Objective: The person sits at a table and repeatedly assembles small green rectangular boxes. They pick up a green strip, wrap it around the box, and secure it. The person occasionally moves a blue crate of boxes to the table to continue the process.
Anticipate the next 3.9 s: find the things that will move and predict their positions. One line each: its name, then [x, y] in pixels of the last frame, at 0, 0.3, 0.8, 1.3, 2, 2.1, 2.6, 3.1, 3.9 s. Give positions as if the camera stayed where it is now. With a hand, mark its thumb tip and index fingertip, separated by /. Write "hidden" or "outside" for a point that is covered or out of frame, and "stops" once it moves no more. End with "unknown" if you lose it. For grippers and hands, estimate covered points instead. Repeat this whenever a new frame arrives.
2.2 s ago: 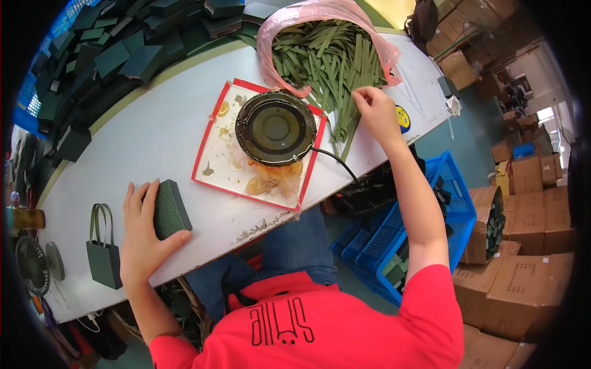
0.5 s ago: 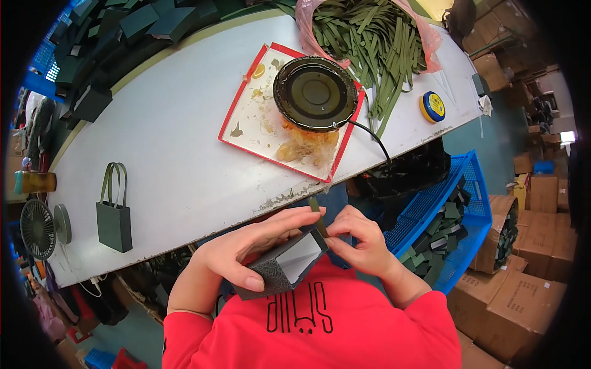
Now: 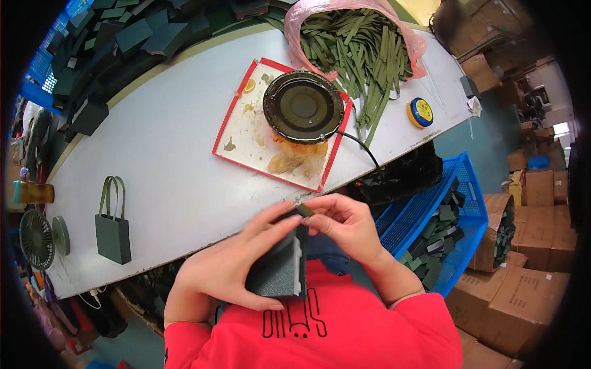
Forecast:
dark green box: [279, 266] [209, 203] [215, 202] [216, 199] [254, 225] [254, 225] [263, 230] [257, 228] [244, 214]
green ribbon strip: [306, 212] [351, 156] [335, 141] [354, 144] [278, 244] [276, 246] hidden hidden [277, 227]
left hand: [274, 306]/[292, 216] [210, 229]/[207, 170] [219, 229]/[212, 173] [226, 226]/[207, 169] [259, 254]/[257, 182] [259, 253]/[258, 182] [261, 250]/[268, 191] [259, 251]/[261, 188] [252, 241]/[237, 172]
right hand: [311, 219]/[304, 204] [352, 160]/[346, 160] [338, 138]/[336, 147] [358, 144]/[356, 150] [278, 245]/[291, 250] [276, 248]/[291, 254] [281, 246]/[293, 249] [276, 237]/[289, 251] [297, 255]/[283, 272]

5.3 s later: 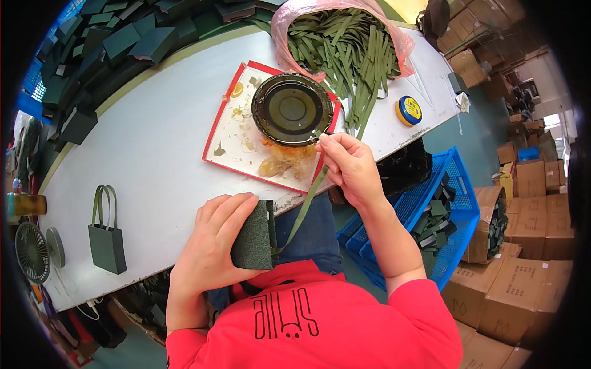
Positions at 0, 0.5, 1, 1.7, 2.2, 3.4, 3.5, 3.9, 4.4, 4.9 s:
dark green box: [254, 235] [245, 232] [253, 243] [250, 238] [246, 239] [176, 200] [178, 202] [184, 207] stops
green ribbon strip: [307, 201] [313, 217] [301, 258] [302, 240] [296, 235] [161, 194] [177, 185] [187, 217] stops
green ribbon strip: hidden hidden hidden hidden hidden [373, 122] [374, 122] [367, 120] [360, 110] [351, 111]
left hand: [261, 264]/[256, 200] [254, 259]/[246, 194] [262, 271]/[257, 196] [256, 260]/[256, 200] [250, 262]/[253, 208] [191, 231]/[187, 212] [191, 234]/[187, 196] [197, 236]/[185, 186] [201, 231]/[182, 178] [202, 233]/[182, 178]
right hand: [325, 136]/[317, 150] [337, 155]/[331, 169] [280, 221]/[290, 232] [283, 206]/[285, 224] [289, 201]/[281, 208] [365, 146]/[365, 140] [366, 146]/[366, 140] [370, 126]/[369, 117] [364, 102]/[366, 100] [358, 93]/[353, 90]

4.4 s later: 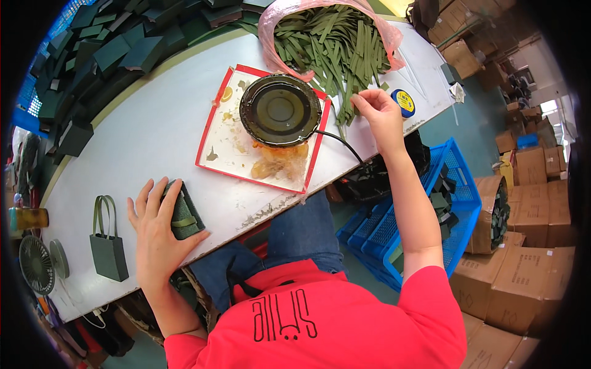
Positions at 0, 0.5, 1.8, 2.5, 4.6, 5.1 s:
green ribbon strip: [351, 106] [342, 108] [344, 111] [340, 118] [315, 139] [315, 138]
right hand: [355, 98]/[357, 96] [348, 89]/[343, 87] [350, 100]/[349, 95] [336, 100]/[336, 95] [316, 135]/[311, 148] [319, 133]/[315, 146]

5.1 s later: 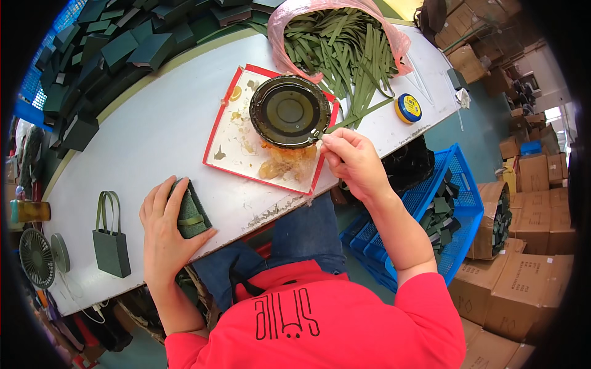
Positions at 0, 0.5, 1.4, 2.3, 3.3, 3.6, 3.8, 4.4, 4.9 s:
dark green box: [189, 210] [227, 218] [247, 228] [215, 228] [231, 227] [230, 226] [240, 230] [250, 240] [249, 237]
green ribbon strip: [190, 221] [216, 240] [244, 252] [202, 248] [220, 246] [218, 247] [224, 251] [233, 259] [235, 258]
green ribbon strip: [323, 140] [270, 234] hidden [305, 203] [302, 201] [304, 206] [306, 236] [297, 254] [293, 239]
left hand: [206, 233]/[184, 181] [251, 254]/[221, 175] [261, 251]/[261, 191] [239, 260]/[201, 191] [251, 259]/[224, 189] [251, 259]/[223, 190] [259, 265]/[235, 187] [268, 273]/[252, 197] [264, 265]/[253, 198]
right hand: [327, 135]/[323, 148] [275, 238]/[277, 244] [263, 237]/[279, 248] [351, 176]/[334, 164] [321, 138]/[316, 153] [334, 144]/[327, 157] [308, 190]/[305, 202] [272, 218]/[283, 227] [278, 203]/[277, 217]

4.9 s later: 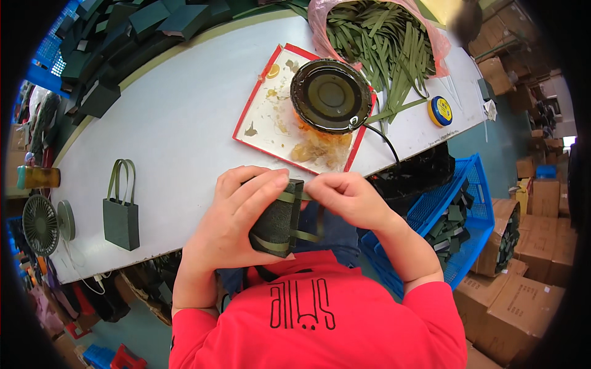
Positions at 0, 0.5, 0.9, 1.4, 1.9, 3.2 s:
dark green box: [276, 219] [286, 227] [265, 226] [258, 233] [176, 198] hidden
green ribbon strip: [259, 240] [270, 250] [241, 242] [232, 249] [176, 216] hidden
green ribbon strip: [319, 226] [309, 228] [352, 222] [330, 236] [223, 163] hidden
left hand: [285, 250]/[289, 178] [292, 258]/[305, 195] [283, 268]/[261, 176] [273, 290]/[243, 174] [211, 218]/[160, 164] [103, 113]/[79, 96]
right hand: [309, 187]/[304, 201] [304, 201]/[319, 187] [401, 163]/[409, 156] [357, 180]/[349, 182] [403, 169]/[391, 174] unknown

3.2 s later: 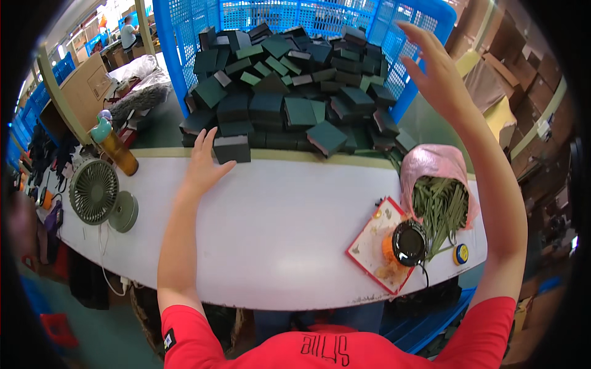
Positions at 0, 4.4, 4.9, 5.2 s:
blue plastic crate of boxes: [300, 51] hidden [294, 84] [294, 84]
left hand: [231, 164]/[215, 129] [175, 147]/[167, 140] [198, 182]/[195, 177] [214, 198]/[204, 175]

